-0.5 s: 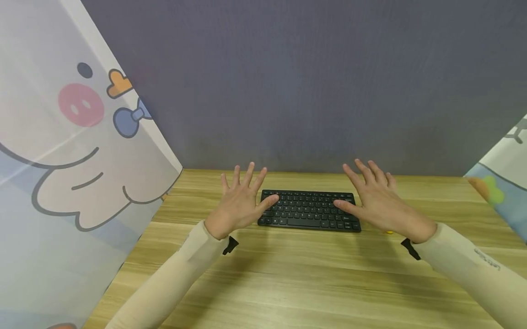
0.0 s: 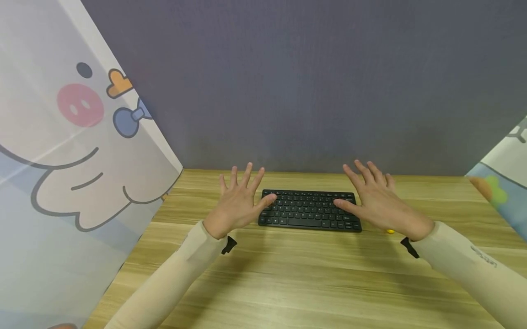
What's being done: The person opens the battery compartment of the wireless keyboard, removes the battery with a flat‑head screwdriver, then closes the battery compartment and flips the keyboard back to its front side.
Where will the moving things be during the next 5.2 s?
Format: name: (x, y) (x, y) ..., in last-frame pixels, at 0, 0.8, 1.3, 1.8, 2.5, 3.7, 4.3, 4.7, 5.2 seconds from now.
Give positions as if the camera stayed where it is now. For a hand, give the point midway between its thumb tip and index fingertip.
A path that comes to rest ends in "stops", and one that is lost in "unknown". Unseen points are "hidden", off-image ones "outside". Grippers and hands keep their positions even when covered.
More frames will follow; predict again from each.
black wireless keyboard: (310, 210) (310, 210) (310, 210) (310, 210) (310, 210) (307, 209) (307, 206) (303, 199) (297, 197)
right hand: (343, 184) (333, 190) (325, 194) (314, 197) (298, 209) (287, 210) (286, 206) (287, 197) (282, 191)

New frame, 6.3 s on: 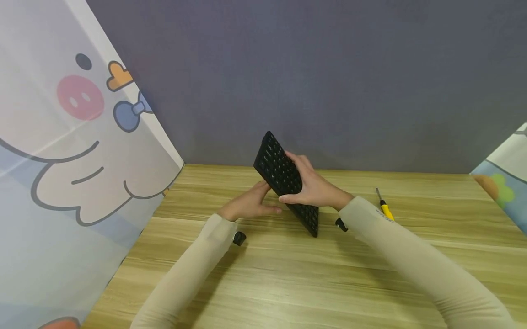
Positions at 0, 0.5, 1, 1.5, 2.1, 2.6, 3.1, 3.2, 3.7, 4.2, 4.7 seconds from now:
black wireless keyboard: (291, 186) (290, 181) (298, 178) (304, 179) (314, 180) (327, 181) (326, 183) (323, 184) (316, 189) (308, 196) (307, 202)
left hand: (283, 193) (285, 195) (293, 198) (299, 199) (304, 200) (307, 204) (300, 205) (298, 206) (285, 208) (275, 208) (274, 209)
right hand: (282, 175) (288, 171) (297, 170) (309, 169) (328, 159) (357, 154) (359, 161) (356, 163) (355, 176) (351, 187) (353, 200)

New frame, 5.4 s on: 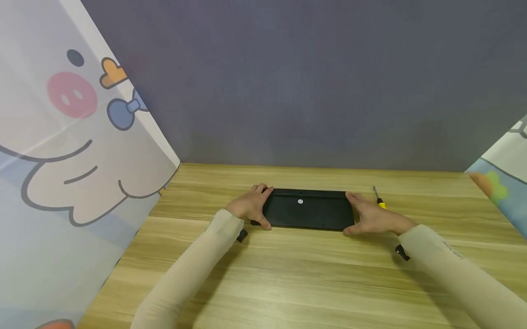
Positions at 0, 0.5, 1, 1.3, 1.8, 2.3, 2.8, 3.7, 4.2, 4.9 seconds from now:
left hand: (273, 210) (273, 209) (269, 207) (267, 207) (259, 207) stops
right hand: (347, 215) (347, 212) (345, 213) (344, 213) (345, 211) (335, 194) stops

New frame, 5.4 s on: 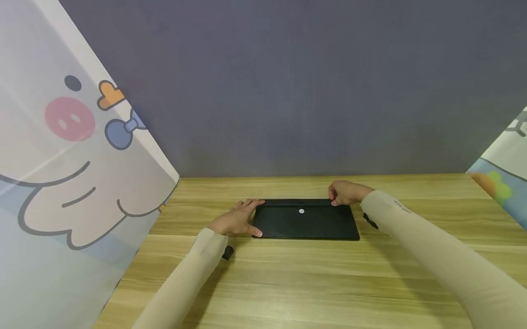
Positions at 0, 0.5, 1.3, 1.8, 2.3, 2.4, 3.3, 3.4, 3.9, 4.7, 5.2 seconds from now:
small black battery cover: (338, 202) (336, 201) (331, 198) (329, 192) (325, 191) (325, 191) stops
right hand: (335, 205) (335, 204) (336, 201) (334, 194) (329, 192) (329, 192) (333, 190) (333, 191) (333, 191) (356, 189) (381, 209)

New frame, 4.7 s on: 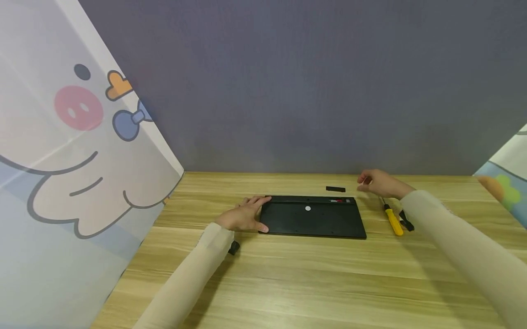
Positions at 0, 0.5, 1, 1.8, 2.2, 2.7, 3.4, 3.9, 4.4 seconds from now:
yellow-handled screwdriver: (389, 211) (389, 211) (385, 212) (382, 203) (381, 186) (377, 185) (369, 193) (362, 193) (355, 192)
right hand: (362, 188) (387, 209) (397, 224) (400, 211) (400, 198) (399, 196) (386, 193) (380, 189) (372, 187)

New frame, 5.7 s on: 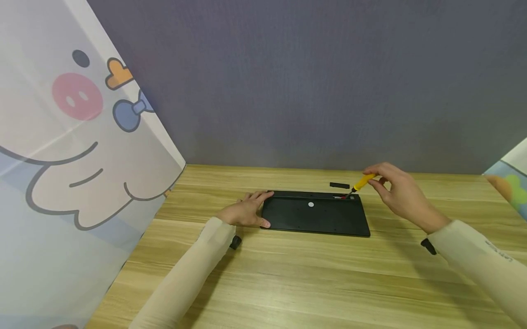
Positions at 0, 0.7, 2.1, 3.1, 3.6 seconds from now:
right hand: (371, 181) (370, 181) (374, 178) (379, 175) (385, 175)

